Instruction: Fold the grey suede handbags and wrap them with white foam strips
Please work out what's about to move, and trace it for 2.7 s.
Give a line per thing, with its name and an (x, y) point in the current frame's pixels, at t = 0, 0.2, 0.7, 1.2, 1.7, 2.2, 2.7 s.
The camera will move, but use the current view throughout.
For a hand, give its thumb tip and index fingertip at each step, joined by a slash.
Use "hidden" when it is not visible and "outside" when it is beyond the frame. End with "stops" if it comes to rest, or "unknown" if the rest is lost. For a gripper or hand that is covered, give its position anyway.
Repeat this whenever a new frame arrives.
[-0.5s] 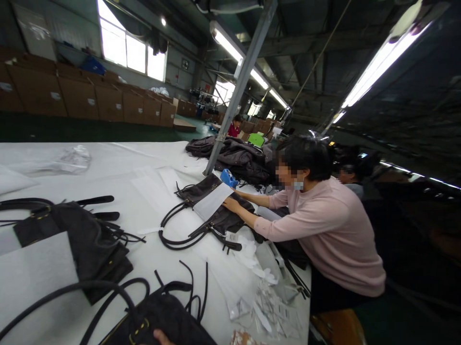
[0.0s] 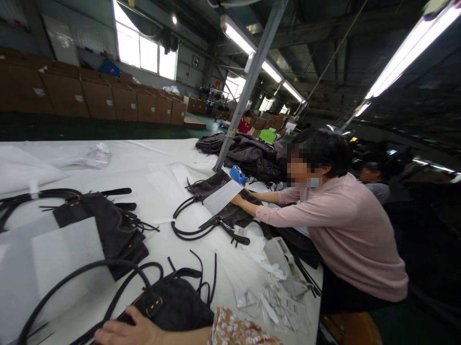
grey suede handbag with zip pocket: (162, 314) (162, 314) outside outside outside outside outside
long white foam strip: (72, 264) (72, 264) (72, 264) (72, 264) (57, 263) outside (85, 342)
right hand: outside outside outside/(74, 338) (77, 231)/(90, 216) (46, 249)/(54, 247) outside (74, 304)/(45, 298)

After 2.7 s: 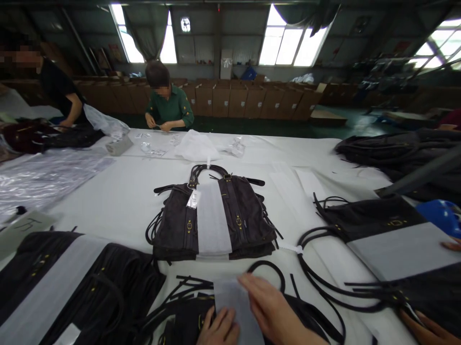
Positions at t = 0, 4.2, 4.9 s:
long white foam strip: (234, 309) (226, 234) (226, 234)
left hand: outside/(243, 326) (199, 235)/(203, 230) (189, 247)/(190, 245)
right hand: (246, 282)/(232, 260) (244, 186)/(250, 180) (252, 195)/(256, 196)

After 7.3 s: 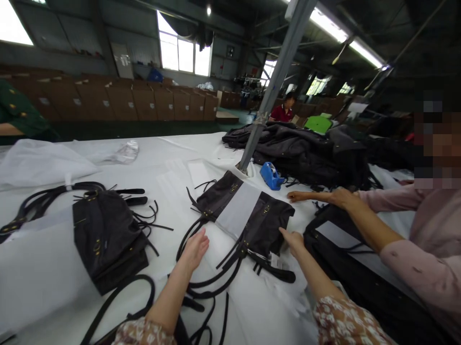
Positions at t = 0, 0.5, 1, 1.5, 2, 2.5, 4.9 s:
foam-wrapped grey suede handbag: (240, 209) (242, 210) (240, 212) (242, 212) (243, 215) (241, 215) (131, 271)
left hand: (204, 228)/(205, 232) (229, 215)/(226, 215) (231, 215)/(226, 215) (233, 218)/(227, 215) (233, 219)/(228, 216) (226, 213)/(229, 215) (134, 320)/(102, 332)
right hand: (279, 226)/(285, 228) (282, 209)/(296, 212) (258, 192)/(263, 192) (260, 193)/(266, 195) (261, 196)/(268, 201) (261, 197)/(268, 201) (167, 192)/(175, 190)

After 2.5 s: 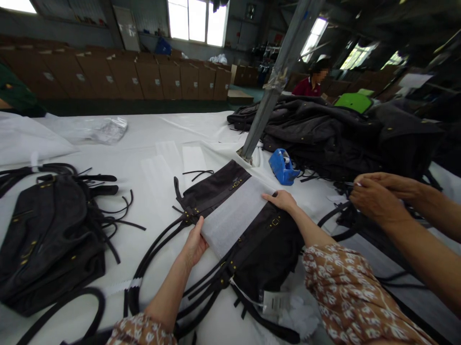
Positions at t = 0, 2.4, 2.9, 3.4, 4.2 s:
grey suede handbag with zip pocket: (278, 243) (278, 243) (278, 243) (276, 264) (296, 267)
foam-wrapped grey suede handbag: (235, 216) (16, 316) (29, 323) stops
right hand: (262, 195)/(273, 201) (56, 194)/(91, 189) (208, 191)/(205, 174) (338, 248)/(335, 239) (266, 243)/(257, 227)

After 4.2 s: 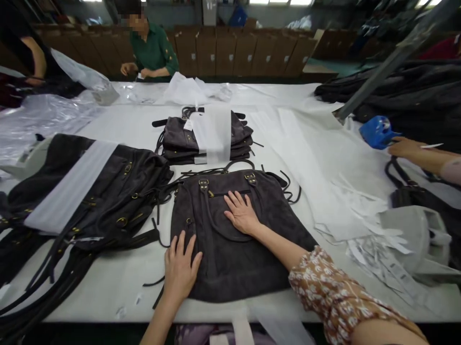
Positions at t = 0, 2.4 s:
grey suede handbag with zip pocket: (234, 235) (246, 249)
left hand: (198, 254)/(194, 237) (230, 288)/(243, 278)
right hand: (226, 213)/(225, 198) (318, 286)/(300, 264)

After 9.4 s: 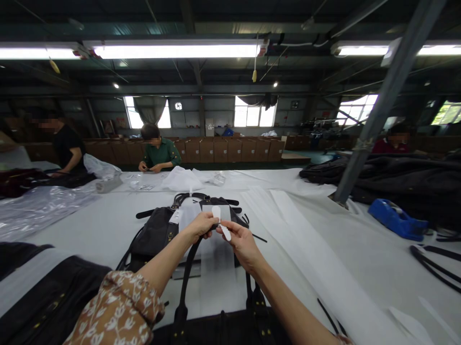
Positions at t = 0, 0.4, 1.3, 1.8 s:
grey suede handbag with zip pocket: (220, 331) (223, 322) (222, 324) (224, 328)
small white handle tie: (220, 223) (222, 212) stops
left hand: (221, 219)/(220, 222) (223, 206)/(219, 207) (225, 205)/(223, 211) (223, 202)/(221, 204)
right hand: (221, 231)/(221, 226) (222, 209)/(223, 212) (223, 210)/(223, 216) (223, 216)/(221, 219)

